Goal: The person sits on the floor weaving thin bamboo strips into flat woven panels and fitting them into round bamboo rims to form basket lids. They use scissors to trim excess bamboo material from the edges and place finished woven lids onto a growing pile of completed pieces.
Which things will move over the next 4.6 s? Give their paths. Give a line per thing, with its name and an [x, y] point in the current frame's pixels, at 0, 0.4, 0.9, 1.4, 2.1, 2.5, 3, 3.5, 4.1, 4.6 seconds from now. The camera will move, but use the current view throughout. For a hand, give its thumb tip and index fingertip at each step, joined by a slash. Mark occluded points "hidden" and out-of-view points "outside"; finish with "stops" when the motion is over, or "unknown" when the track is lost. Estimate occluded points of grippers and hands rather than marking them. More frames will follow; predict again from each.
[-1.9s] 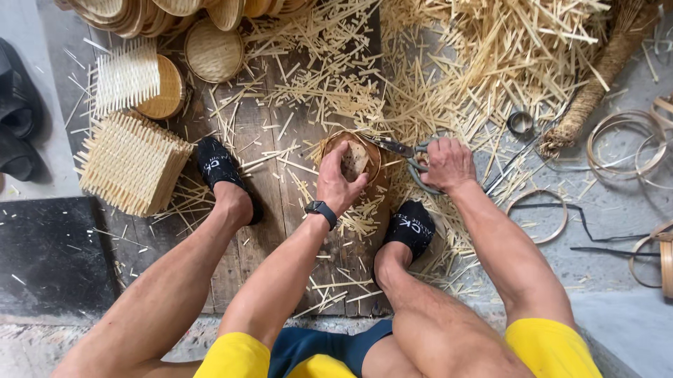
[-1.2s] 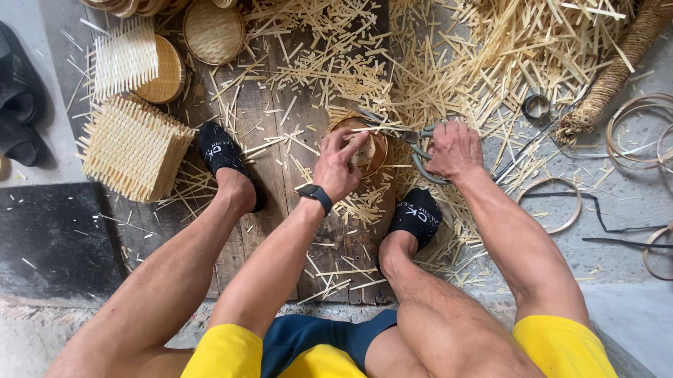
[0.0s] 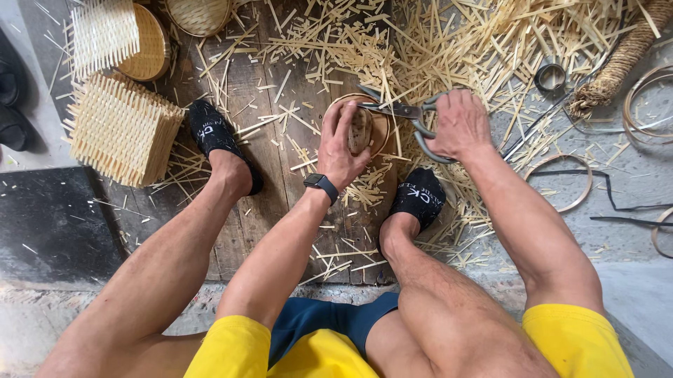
large metal scissors: [413, 112] [423, 111] [464, 104] [468, 99] stops
round wooden mold with block handle: [360, 128] [357, 127] [358, 128] [372, 148] [362, 133] [359, 144] [375, 123] [376, 130] [391, 145] [360, 141]
round woven bamboo lid: [356, 106] [358, 104] [358, 149] [372, 165] [361, 156] [358, 162] [362, 113] [367, 120] outside hidden
left hand: [367, 149]/[354, 99] [359, 146]/[345, 104] [338, 95]/[327, 87] [365, 106]/[364, 104] [339, 105]/[339, 114] [352, 129]/[350, 129] [360, 116]/[362, 99] [352, 101]/[359, 98] outside [339, 120]/[332, 107]
right hand: [424, 131]/[449, 114] [431, 134]/[455, 119] [462, 132]/[488, 107] [390, 125]/[391, 124] [390, 139]/[383, 140] [381, 153]/[382, 155] [376, 132]/[384, 130] [382, 141]/[378, 148] [411, 148]/[386, 147] [377, 133]/[372, 122]

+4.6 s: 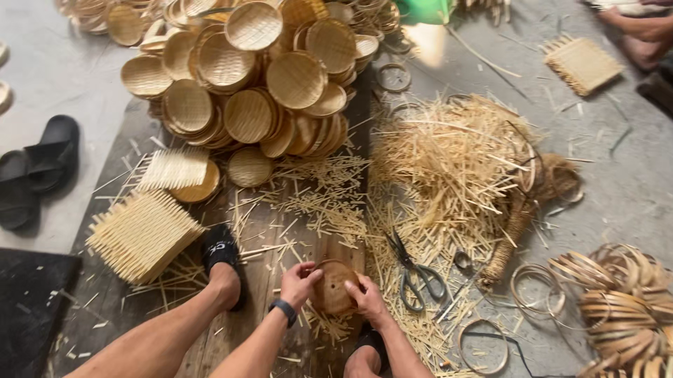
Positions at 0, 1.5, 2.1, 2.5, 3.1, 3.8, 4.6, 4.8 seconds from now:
woven bamboo panel: [139, 234] [327, 271] [326, 274] [325, 274] [330, 290] stops
thin bamboo rim ring: [484, 347] [484, 347] [484, 347] [482, 350] [436, 311] [372, 296] [345, 369] [345, 355]
left hand: [321, 268]/[316, 259] [318, 304]/[328, 292] [306, 276]/[300, 271] [305, 270]/[281, 256] [313, 263]/[305, 244] [331, 297]/[344, 286] [305, 250]/[310, 306] [298, 242]/[305, 295]
right hand: [349, 281]/[344, 274] [351, 278]/[352, 274] [348, 280]/[352, 275] [451, 333]/[488, 336] [465, 322]/[460, 315] [388, 325]/[402, 290] [322, 315]/[325, 307] [323, 305]/[323, 298]

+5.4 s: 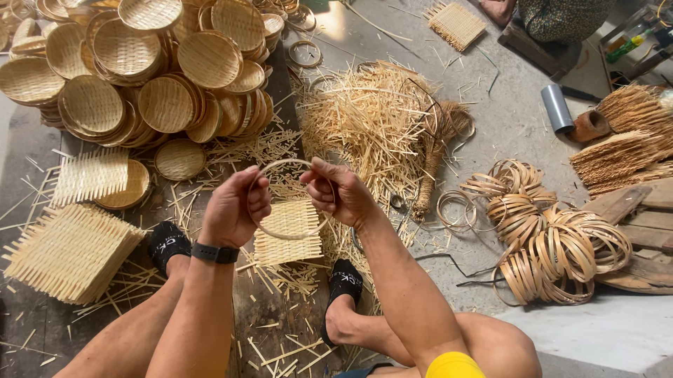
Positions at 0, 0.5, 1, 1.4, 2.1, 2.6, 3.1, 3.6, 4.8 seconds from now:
thin bamboo rim ring: [291, 198] [278, 191] [287, 222] [287, 227] [287, 229] [285, 232] [285, 228] [284, 230] [289, 224]
left hand: [250, 168]/[254, 181] [243, 169]/[252, 182] [263, 220]/[260, 215] [262, 230]/[260, 226] [265, 228]/[258, 225] [263, 231]/[259, 229] [261, 230]/[259, 227] [265, 226]/[260, 221] [285, 197]/[289, 200]
right hand: [321, 160]/[308, 180] [317, 171]/[307, 181] [310, 214]/[311, 214] [311, 224]/[311, 220] [307, 222]/[309, 221] [305, 225]/[309, 224] [302, 222]/[306, 219] [300, 225]/[301, 229] [296, 237]/[295, 247]

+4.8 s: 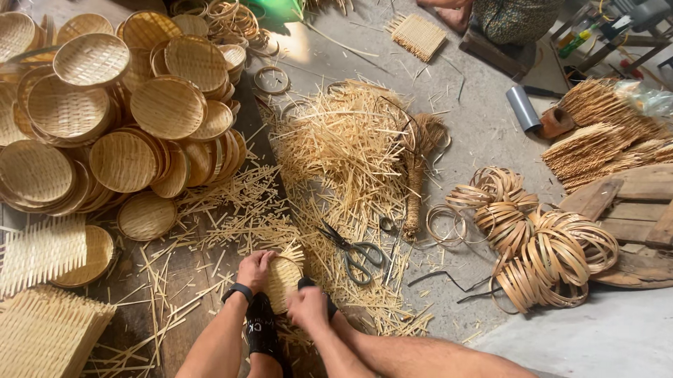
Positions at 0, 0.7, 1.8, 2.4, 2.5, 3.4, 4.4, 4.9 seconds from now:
large metal scissors: [350, 251] [350, 251] [349, 251] [331, 275] [339, 274] [332, 261] [325, 258] [320, 260]
round wooden mold with block handle: hidden hidden [282, 263] [295, 271] [296, 271] [294, 273] stops
woven bamboo panel: [282, 277] [280, 283] [285, 246] [288, 258] [288, 258] [288, 258] [279, 259] [279, 261]
left hand: [273, 249]/[277, 250] [284, 257]/[275, 249] [280, 282]/[282, 249] [297, 289]/[287, 261] [294, 290]/[289, 260] [305, 291]/[284, 259] [292, 291]/[282, 263] [290, 294]/[289, 266]
right hand: [290, 291]/[291, 301] [291, 259]/[301, 264] [361, 274]/[364, 259] [341, 287]/[355, 279] [349, 279]/[359, 274] [345, 265]/[351, 259] [337, 268]/[345, 255] [335, 266]/[343, 256]

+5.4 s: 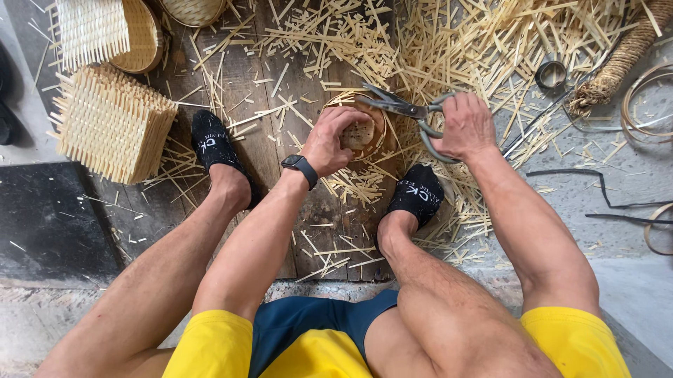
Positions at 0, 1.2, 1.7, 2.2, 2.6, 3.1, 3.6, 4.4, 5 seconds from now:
large metal scissors: [419, 112] [409, 110] [413, 111] [466, 99] [466, 91] stops
round wooden mold with block handle: [357, 131] [359, 129] [363, 128] [356, 131] [371, 150] [372, 134] [366, 134] [392, 129] [390, 123]
woven bamboo panel: [352, 105] [358, 106] [361, 108] [357, 153] [372, 167] [372, 160] [367, 162] [371, 113] [375, 110]
left hand: [348, 152]/[365, 121] [370, 151]/[361, 113] [359, 154]/[373, 123] [344, 98]/[338, 94] [370, 112]/[366, 107] [346, 116]/[348, 116] [344, 141]/[349, 140] [367, 131]/[362, 108] [362, 86]/[368, 82]
right hand: [427, 129]/[451, 112] [428, 129]/[444, 112] [430, 128]/[449, 111] [460, 126]/[491, 105] [398, 132]/[400, 130] [398, 144]/[397, 144] [389, 147]/[392, 151] [407, 125]/[381, 140] [395, 124]/[396, 130]

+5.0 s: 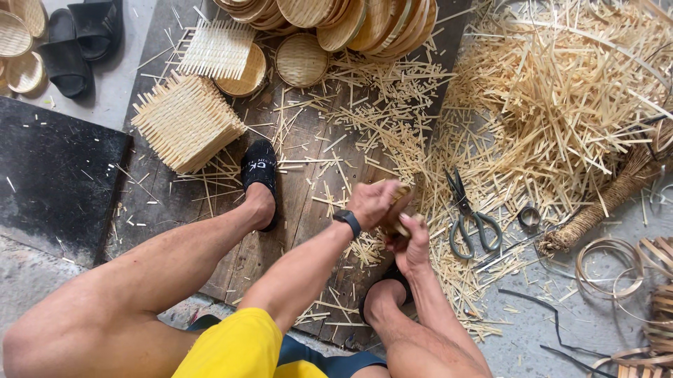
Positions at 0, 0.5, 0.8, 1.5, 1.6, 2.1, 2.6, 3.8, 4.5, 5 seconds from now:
round wooden mold with block handle: [397, 217] [422, 233] [411, 237] [415, 238] [408, 235] [375, 195] [371, 192] hidden hidden hidden
woven bamboo panel: [394, 203] [362, 123] [364, 128] hidden hidden hidden hidden hidden hidden hidden
woven bamboo panel: [184, 122] [184, 122] [184, 122] [184, 122] [184, 122] [184, 122] [186, 111] [352, 202] [323, 198] [323, 198]
thin bamboo rim ring: [609, 269] [609, 269] [609, 269] [609, 269] [609, 269] [609, 269] [609, 269] [609, 269] [625, 292] [610, 304]
left hand: [392, 182]/[394, 181] [344, 89]/[350, 100] [350, 88]/[355, 100] unknown
right hand: [407, 219]/[405, 223] [441, 239]/[427, 233] [430, 241]/[415, 235] [432, 240]/[421, 236] [427, 236]/[417, 229] [389, 205]/[385, 203] [401, 227]/[396, 228] [374, 214]/[385, 211] [556, 306]/[600, 300] [551, 319]/[558, 308]

